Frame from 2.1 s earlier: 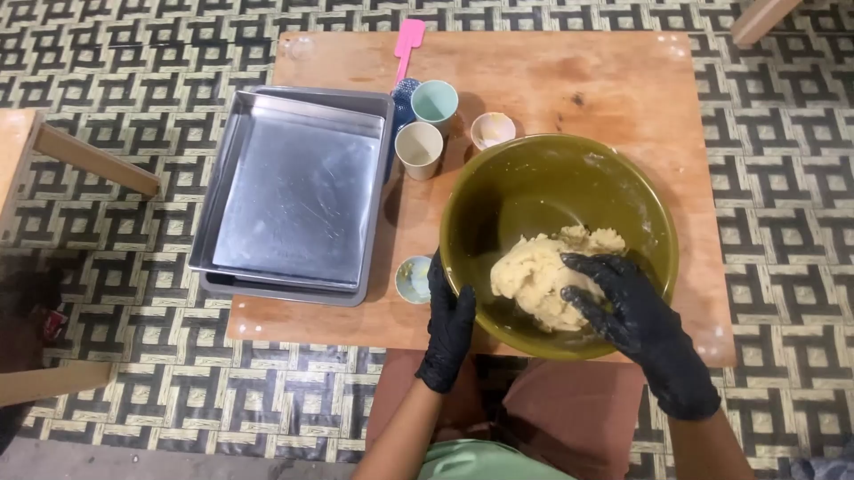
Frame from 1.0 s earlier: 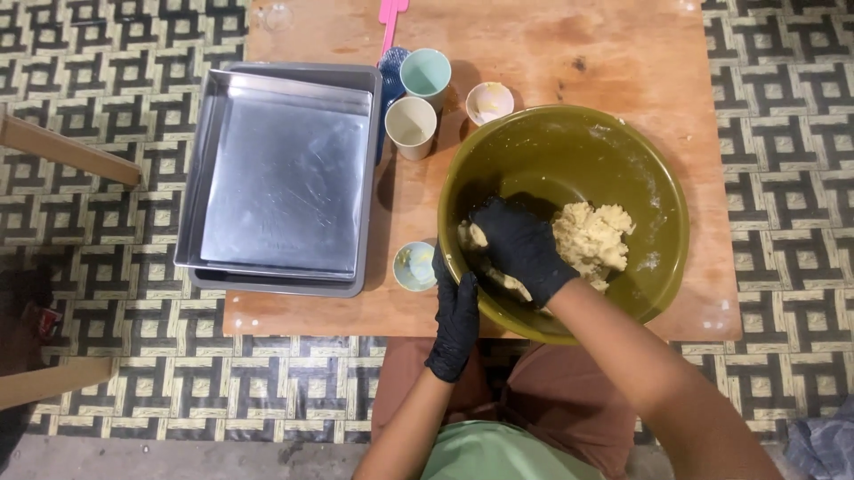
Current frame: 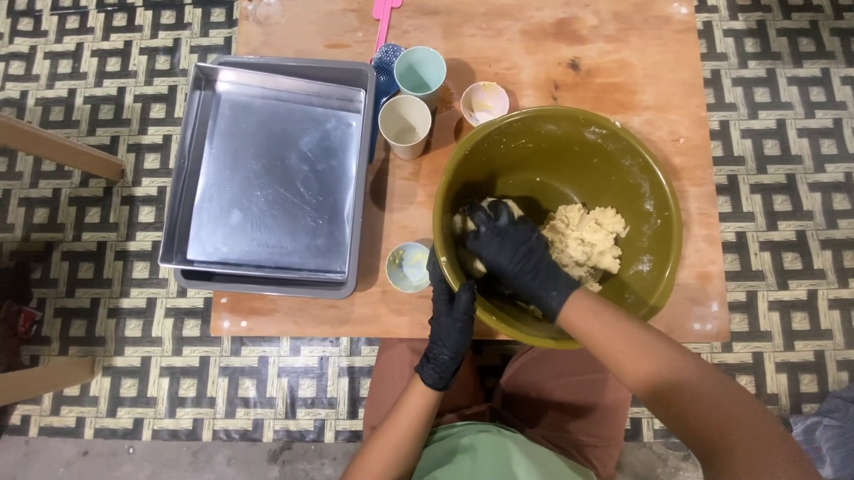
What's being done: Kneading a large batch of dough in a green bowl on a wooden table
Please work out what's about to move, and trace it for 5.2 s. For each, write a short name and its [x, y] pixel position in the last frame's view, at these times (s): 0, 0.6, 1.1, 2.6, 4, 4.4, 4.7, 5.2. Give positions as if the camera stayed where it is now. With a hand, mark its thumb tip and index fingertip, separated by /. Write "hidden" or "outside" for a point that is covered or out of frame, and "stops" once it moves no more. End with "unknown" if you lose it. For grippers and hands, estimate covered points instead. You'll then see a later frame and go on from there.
large mass of pale dough: [544, 245] [534, 268] [540, 270] [539, 259] [538, 261] [547, 254] stops
left hand: [467, 278]/[432, 245] [464, 280]/[432, 245] [463, 279]/[426, 240] [463, 269]/[426, 228] stops
right hand: [467, 241]/[464, 226] [480, 219]/[471, 195] [462, 266]/[459, 226] [472, 228]/[479, 200] [483, 267]/[486, 200] [468, 243]/[477, 219] [470, 198]/[482, 179] [492, 289]/[474, 222]

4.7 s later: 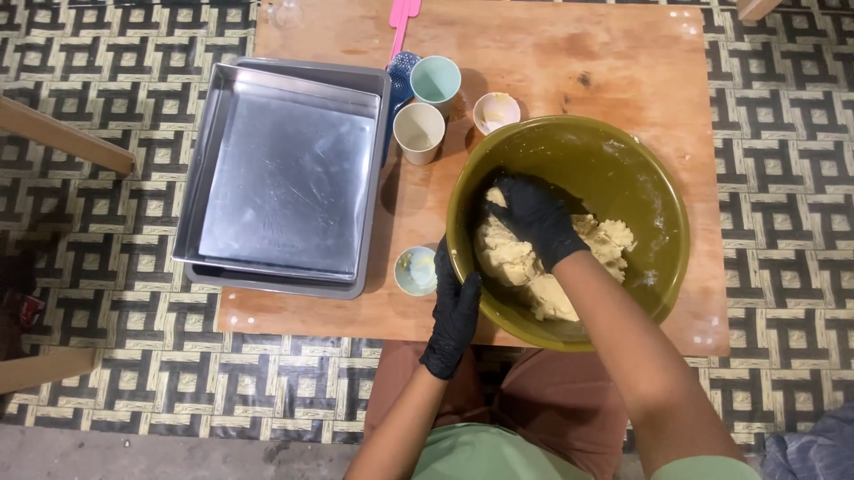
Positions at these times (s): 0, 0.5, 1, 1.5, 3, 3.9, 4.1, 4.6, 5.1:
right hand: [480, 202]/[492, 184] [498, 293]/[483, 226] [498, 234]/[491, 199] [502, 279]/[502, 180] [481, 229]/[473, 207] [500, 241]/[520, 184] [503, 259]/[509, 209] [473, 211]/[485, 202] [481, 280]/[466, 230]

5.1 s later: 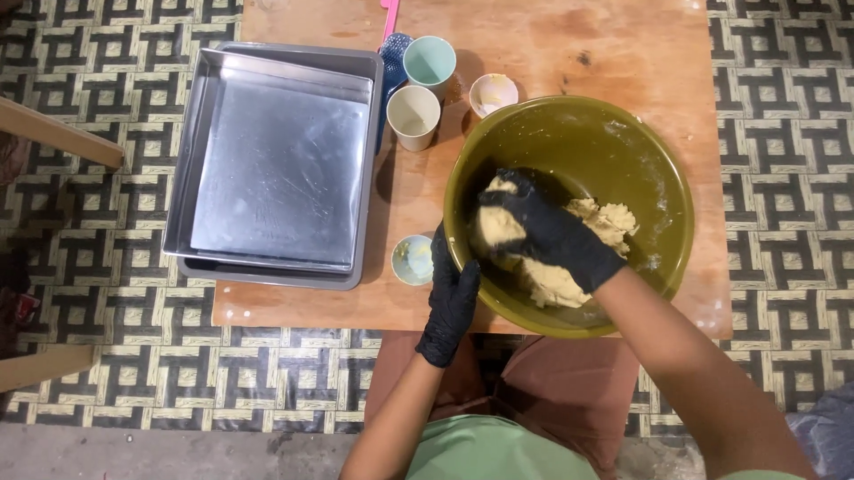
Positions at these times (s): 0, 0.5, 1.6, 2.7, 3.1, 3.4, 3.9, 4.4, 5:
large mass of pale dough: [550, 243] [547, 249] [533, 249] [522, 239] [535, 241] [523, 241] [524, 237] [515, 217] [514, 232]
left hand: [470, 258]/[438, 220] [474, 257]/[442, 217] [468, 230]/[437, 234] [479, 246]/[441, 245] [482, 245]/[442, 244] [483, 249]/[442, 246] [482, 251]/[441, 248] [481, 246]/[440, 232] [478, 242]/[438, 221]
right hand: [481, 272]/[466, 221] [559, 199]/[560, 169] [644, 188]/[588, 190] [650, 243]/[648, 200] [626, 216]/[626, 232] [600, 238]/[591, 208] [560, 259]/[590, 200] [514, 279]/[491, 184] [489, 243]/[496, 176]

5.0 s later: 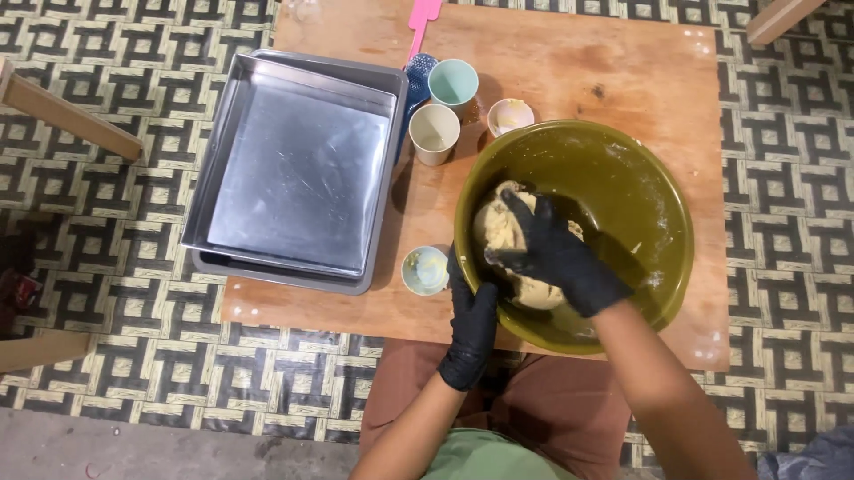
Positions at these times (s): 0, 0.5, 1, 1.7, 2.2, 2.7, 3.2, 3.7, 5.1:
left hand: [490, 255]/[451, 233] [489, 266]/[452, 249] [487, 276]/[446, 261] [486, 266]/[443, 245] [487, 273]/[442, 245] [484, 276]/[436, 252] [484, 274]/[436, 251] [487, 269]/[443, 251] [491, 270]/[445, 241]
right hand: [498, 257]/[509, 193] [537, 173]/[548, 156] [477, 210]/[492, 181] [461, 229]/[463, 219] [552, 260]/[550, 221] [466, 229]/[479, 205] [476, 247]/[485, 181] [498, 244]/[483, 216] [538, 226]/[573, 168]

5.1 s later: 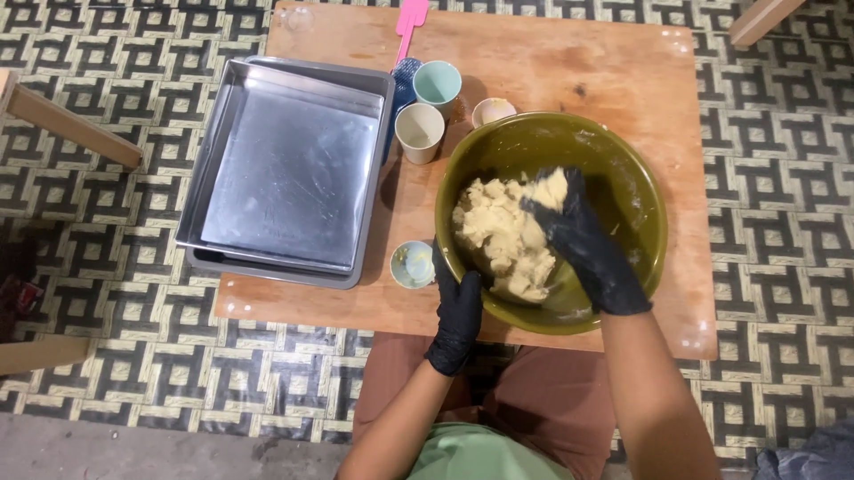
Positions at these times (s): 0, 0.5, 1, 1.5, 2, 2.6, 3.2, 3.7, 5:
small dough ball: hidden hidden hidden [544, 223] [578, 210] [583, 215] [588, 220] [541, 210] [575, 235]
left hand: [472, 256]/[430, 231] [468, 252]/[428, 229] [467, 277]/[434, 239] [469, 253]/[426, 230] [467, 255]/[423, 231] [465, 258]/[425, 232] stops
right hand: [511, 208]/[545, 154] [516, 290]/[484, 241] [504, 242]/[506, 201] [524, 235]/[537, 211] [610, 186]/[575, 176] [610, 198]/[593, 222] [630, 200]/[606, 181] [569, 192]/[553, 175] [597, 195]/[582, 210]

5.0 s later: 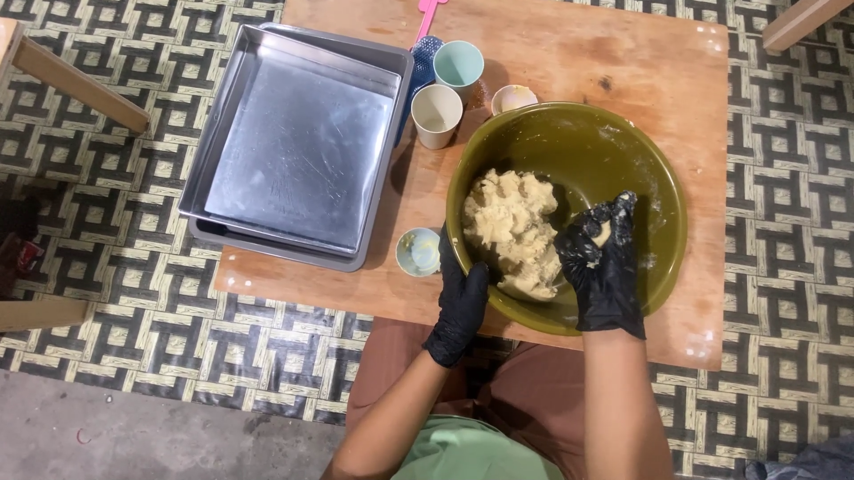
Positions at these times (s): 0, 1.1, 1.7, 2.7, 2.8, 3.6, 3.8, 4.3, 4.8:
small dough ball: [600, 235] [566, 204] [597, 232] [612, 206] [625, 213] [607, 227] [614, 236] [605, 219] [569, 208]
right hand: [628, 194]/[611, 208] [592, 188]/[583, 168] [633, 198]/[607, 207] [656, 192]/[625, 161] [672, 195]/[637, 160] [648, 203]/[624, 190] [646, 207]/[627, 209] [648, 203]/[609, 176] [602, 198]/[581, 177]

